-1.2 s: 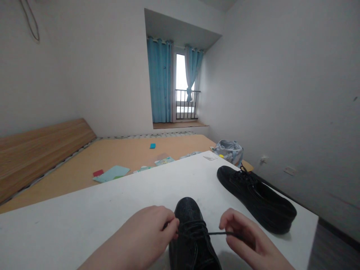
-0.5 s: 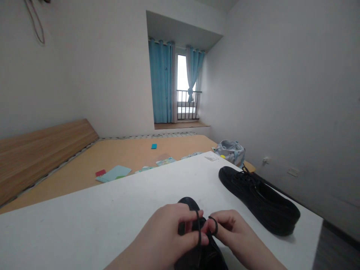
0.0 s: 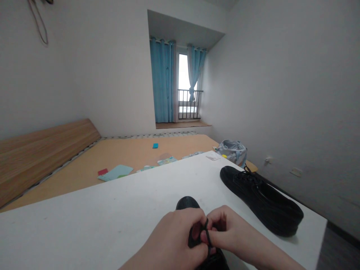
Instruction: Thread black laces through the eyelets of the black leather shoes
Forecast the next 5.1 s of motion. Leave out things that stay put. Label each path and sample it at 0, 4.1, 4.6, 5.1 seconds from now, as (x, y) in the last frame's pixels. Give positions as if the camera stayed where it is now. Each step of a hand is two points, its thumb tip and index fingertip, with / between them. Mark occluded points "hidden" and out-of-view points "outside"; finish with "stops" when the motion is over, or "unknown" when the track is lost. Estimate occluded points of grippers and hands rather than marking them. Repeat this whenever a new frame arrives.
black leather shoe: (262, 200) (224, 232) (182, 246) (178, 247)
black shoelace: (250, 176) (250, 176) (185, 231) (181, 236)
black shoelace: (207, 234) (35, 208) stops
left hand: (203, 248)/(201, 242) (175, 268)/(191, 226) (174, 238)/(174, 238) (174, 238)/(167, 250)
right hand: (197, 241)/(207, 242) outside unknown

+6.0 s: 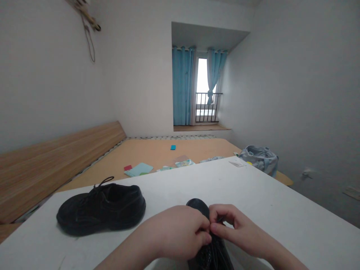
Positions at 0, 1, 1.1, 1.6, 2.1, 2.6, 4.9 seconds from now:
black leather shoe: (102, 208) (102, 208) (102, 208) (101, 212) (115, 227) (133, 201) hidden
black leather shoe: (211, 244) (205, 240) (205, 240) (205, 240) (205, 240) (205, 240) (186, 262)
black shoelace: (212, 234) (206, 237) (206, 238) (209, 238) (210, 239) (210, 238) (185, 251)
left hand: (209, 239)/(202, 249) (173, 192)/(174, 188) (162, 187)/(163, 182) (141, 203)/(141, 194) (143, 200)/(135, 195) (157, 188)/(162, 182) (202, 242)/(201, 221)

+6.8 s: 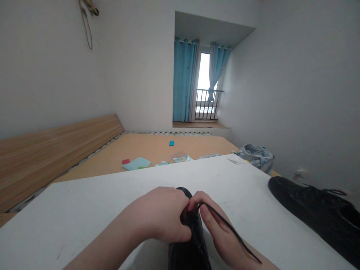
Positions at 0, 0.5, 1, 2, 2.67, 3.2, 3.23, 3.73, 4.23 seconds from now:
black shoelace: (217, 215) (211, 220) (210, 223) (216, 204) (208, 208) (200, 201) (200, 201) (191, 223) (211, 187)
left hand: (187, 231)/(179, 225) (181, 236)/(180, 231) (185, 215)/(187, 219) (193, 191)/(183, 209) (198, 211)/(187, 224) (205, 166)/(190, 190) (205, 163)/(189, 188) (200, 193)/(190, 209) (193, 209)/(186, 216)
right hand: (197, 210)/(192, 216) (204, 239)/(195, 212) (207, 231)/(198, 216) (214, 192)/(200, 204) (205, 204)/(193, 205) (203, 207)/(197, 217) (204, 206)/(198, 217) (195, 199)/(194, 218) (223, 178)/(219, 179)

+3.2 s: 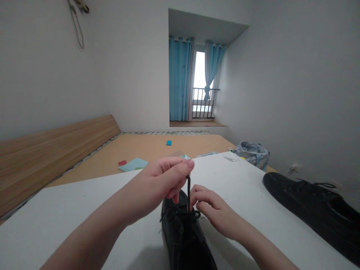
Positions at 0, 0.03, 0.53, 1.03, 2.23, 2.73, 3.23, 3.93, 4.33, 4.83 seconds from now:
black shoelace: (188, 201) (189, 201) (184, 222) (204, 185) (195, 200) (208, 182) (194, 182) (215, 202) (213, 215) (206, 218)
left hand: (194, 165)/(180, 190) (193, 161)/(178, 188) (192, 192)/(183, 209) (186, 208)/(179, 216) (181, 214)/(173, 221) (191, 200)/(178, 212) (195, 166)/(195, 173) (186, 196)/(181, 206) (184, 204)/(177, 214) (196, 175)/(188, 193)
right hand: (196, 205)/(190, 216) (198, 205)/(191, 216) (188, 199)/(187, 217) (216, 176)/(211, 177) (201, 176)/(197, 190) (228, 168)/(225, 172) (192, 195)/(188, 206) (207, 191)/(201, 206) (203, 182)/(194, 200) (192, 200)/(186, 192)

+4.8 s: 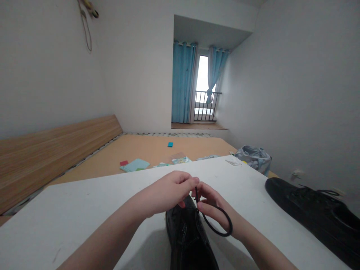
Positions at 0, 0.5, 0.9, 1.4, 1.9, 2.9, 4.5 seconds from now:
black shoelace: (211, 221) (196, 182) (224, 192) (197, 206) (185, 207) (161, 190) (215, 226)
left hand: (202, 178)/(193, 195) (177, 139)/(187, 176) (205, 175)/(195, 194) (165, 216)/(166, 221) (167, 166)/(163, 178) (153, 148)/(150, 157) (186, 212)/(193, 217)
right hand: (196, 203)/(190, 195) (199, 210)/(193, 212) (210, 178)/(209, 190) (203, 181)/(216, 197) (211, 180)/(197, 181) (187, 212)/(181, 200) outside/(175, 261)

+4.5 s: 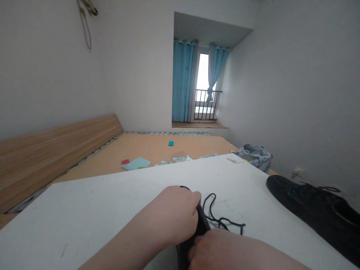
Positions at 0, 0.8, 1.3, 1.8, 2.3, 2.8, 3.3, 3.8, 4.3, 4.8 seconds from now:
black leather shoe: (191, 234) (188, 231) (185, 237) (191, 238) (178, 242) (177, 241) (177, 241) (177, 241) (176, 244) (179, 247)
black shoelace: (220, 219) (220, 219) (220, 219) (220, 219) (220, 219) (220, 219) (220, 219) (220, 205) (206, 230) hidden
black insole: hidden hidden (211, 240) (270, 180) (195, 220) (202, 233) (199, 234) stops
left hand: (192, 208)/(198, 212) (187, 211)/(195, 214) (195, 213)/(193, 223) (186, 215)/(185, 221) (181, 207)/(176, 217) (181, 208)/(180, 211) unknown

